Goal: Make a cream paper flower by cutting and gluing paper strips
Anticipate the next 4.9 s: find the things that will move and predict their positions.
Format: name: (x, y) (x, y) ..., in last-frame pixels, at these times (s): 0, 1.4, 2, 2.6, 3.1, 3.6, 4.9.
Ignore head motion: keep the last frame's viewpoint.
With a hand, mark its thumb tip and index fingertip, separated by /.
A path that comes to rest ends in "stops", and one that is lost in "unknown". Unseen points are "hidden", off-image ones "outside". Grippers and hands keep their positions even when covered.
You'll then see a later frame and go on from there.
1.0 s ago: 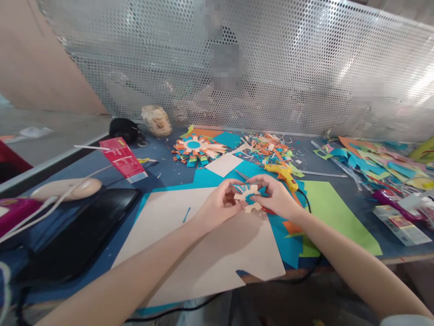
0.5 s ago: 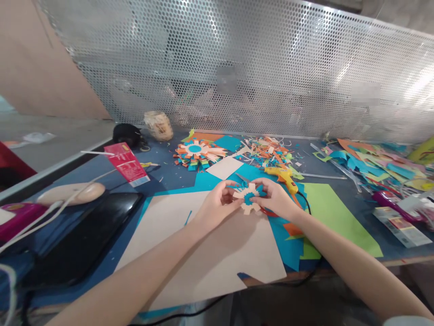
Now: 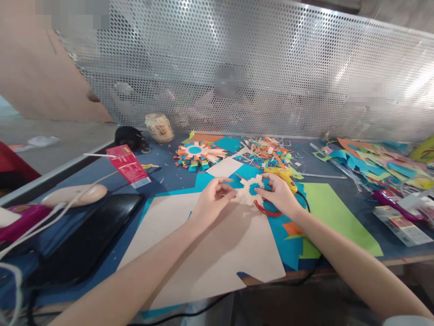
cream paper flower with blue center: (255, 188) (242, 221) stops
red and yellow scissors: (264, 205) (260, 193) (260, 191) (264, 185) (264, 183) (269, 180) (259, 197)
small cream paper sheet: (224, 168) (230, 168) (229, 164) (209, 154) (230, 165) (239, 174) (215, 151)
left hand: (238, 191)/(232, 183) (228, 182)/(227, 163) (219, 169)/(220, 164) (216, 168)/(214, 163) (234, 182)/(233, 178) (235, 183)/(232, 192) (219, 172)/(220, 177)
right hand: (255, 189)/(258, 179) (259, 197)/(258, 194) (269, 201)/(267, 193) (260, 191)/(268, 187) (255, 190)/(263, 182) (259, 187)/(271, 179) (250, 207)/(263, 196)

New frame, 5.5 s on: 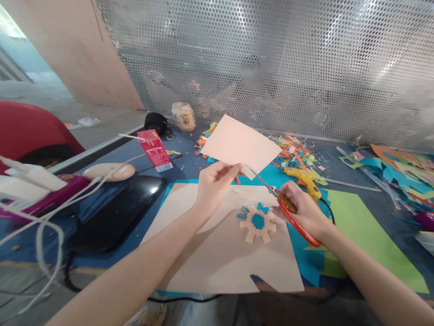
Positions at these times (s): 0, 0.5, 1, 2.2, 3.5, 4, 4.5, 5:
small cream paper sheet: (241, 146) (241, 145) (242, 146) (242, 145) (247, 149) (250, 151) stops
left hand: (242, 167)/(241, 172) (242, 167)/(242, 171) (241, 168)/(242, 170) (242, 167)/(243, 171) (242, 165)/(243, 175) (244, 168)/(244, 179) (245, 167)/(245, 179) (247, 169)/(246, 185)

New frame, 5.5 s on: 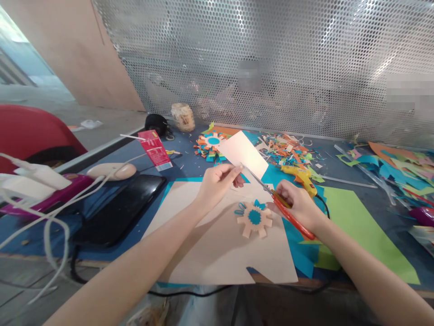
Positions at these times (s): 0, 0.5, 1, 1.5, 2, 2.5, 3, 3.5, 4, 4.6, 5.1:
red and yellow scissors: (275, 196) (273, 196) (273, 196) (273, 196) (274, 196) (273, 196) (273, 196) (273, 196) (273, 197) (282, 187) (276, 189)
small cream paper sheet: (243, 154) (250, 154) (248, 154) (248, 154) (256, 157) (261, 161) (254, 165) (258, 166) (254, 182) stops
cream paper strip: hidden hidden hidden hidden hidden hidden hidden hidden (242, 167) (236, 165) (233, 161)
left hand: (243, 168)/(242, 182) (246, 170)/(244, 185) (246, 171)/(245, 185) (241, 166)/(239, 175) (243, 169)/(242, 179) (249, 172)/(245, 184) (253, 177)/(249, 188) (246, 171)/(244, 183) (248, 174)/(246, 186) (244, 170)/(241, 177) (242, 169)/(237, 166)
right hand: (266, 206)/(280, 199) (265, 206)/(278, 200) (266, 206)/(279, 200) (266, 206)/(279, 200) (266, 206)/(279, 200) (266, 207)/(279, 201) (265, 206)/(279, 201) (265, 207)/(279, 201) (265, 206)/(279, 202) (273, 190)/(284, 192) (271, 197)/(282, 193)

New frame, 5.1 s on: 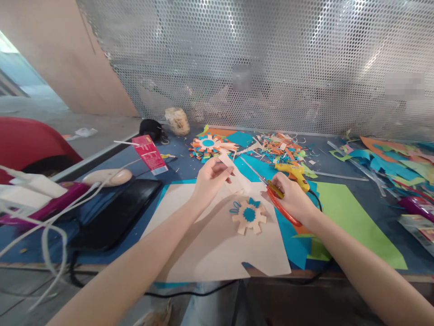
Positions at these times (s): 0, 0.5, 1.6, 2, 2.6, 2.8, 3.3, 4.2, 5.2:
red and yellow scissors: (269, 187) (267, 188) (268, 189) (268, 189) (268, 189) (268, 189) (267, 190) (276, 186) (277, 198)
cream paper strip: (227, 161) (228, 159) (242, 167) (246, 159) (248, 160) (248, 159) (247, 159) (254, 185) (260, 187)
left hand: (235, 168)/(230, 165) (232, 166)/(214, 148) (239, 173)/(233, 156) (235, 171)/(230, 157) (236, 171)/(232, 156) (236, 171)/(232, 157) (236, 172)/(233, 158) (238, 183)/(237, 176) (253, 194)/(260, 188)
right hand: (265, 194)/(275, 190) (265, 195)/(274, 190) (265, 196)/(274, 192) (264, 196)/(273, 192) (264, 197)/(274, 193) (264, 197)/(274, 193) (263, 199)/(274, 194) (276, 187)/(285, 186) (263, 192)/(260, 191)

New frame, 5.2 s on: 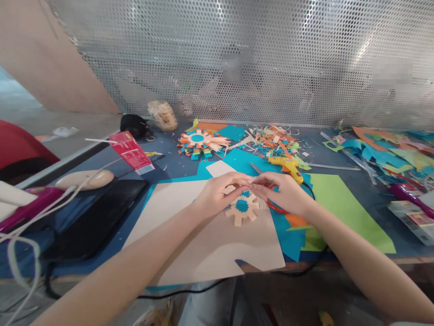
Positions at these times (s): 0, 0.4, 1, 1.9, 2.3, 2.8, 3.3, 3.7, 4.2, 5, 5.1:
cream paper flower with blue center: (242, 206) (243, 206) (245, 186) (241, 182) (244, 181) (246, 172) (244, 169) (244, 171) stops
left hand: (245, 189)/(252, 183) (244, 205)/(243, 176) (236, 179)/(231, 156) (235, 174)/(228, 161) (236, 174)/(230, 162) (245, 178)/(239, 170) (240, 176)/(234, 169) (244, 179)/(237, 173) (242, 179)/(236, 170) (240, 178)/(232, 163) (240, 179)/(233, 162)
right hand: (255, 187)/(252, 186) (261, 183)/(258, 182) (262, 178)/(263, 176) (254, 198)/(253, 184) (252, 193)/(256, 183) (254, 188)/(259, 179) stops

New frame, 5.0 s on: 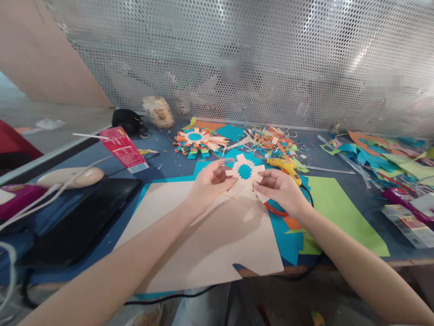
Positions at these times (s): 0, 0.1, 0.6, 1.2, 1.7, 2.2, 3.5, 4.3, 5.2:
cream paper flower with blue center: (245, 172) (246, 173) (245, 173) (245, 174) (248, 177) (231, 171) (235, 174) stops
red and yellow scissors: (270, 203) (270, 203) (270, 203) (270, 203) (270, 203) (270, 203) (269, 178) (271, 182) (263, 194)
cream paper strip: hidden hidden hidden hidden hidden (247, 185) (230, 163) (246, 184) (211, 155)
left hand: (239, 180)/(231, 164) (239, 181)/(231, 163) (240, 179)/(230, 165) (241, 180)/(234, 168) (245, 184)/(239, 170) (231, 177)/(215, 158) (225, 164)/(223, 161) (250, 192)/(247, 187) (214, 161)/(207, 163)
right hand: (253, 188)/(258, 178) (253, 189)/(258, 179) (255, 187)/(259, 179) (255, 188)/(258, 179) (254, 187)/(260, 179) (254, 188)/(257, 181) (274, 191)/(276, 183) (253, 192)/(265, 183) (249, 205)/(262, 197)

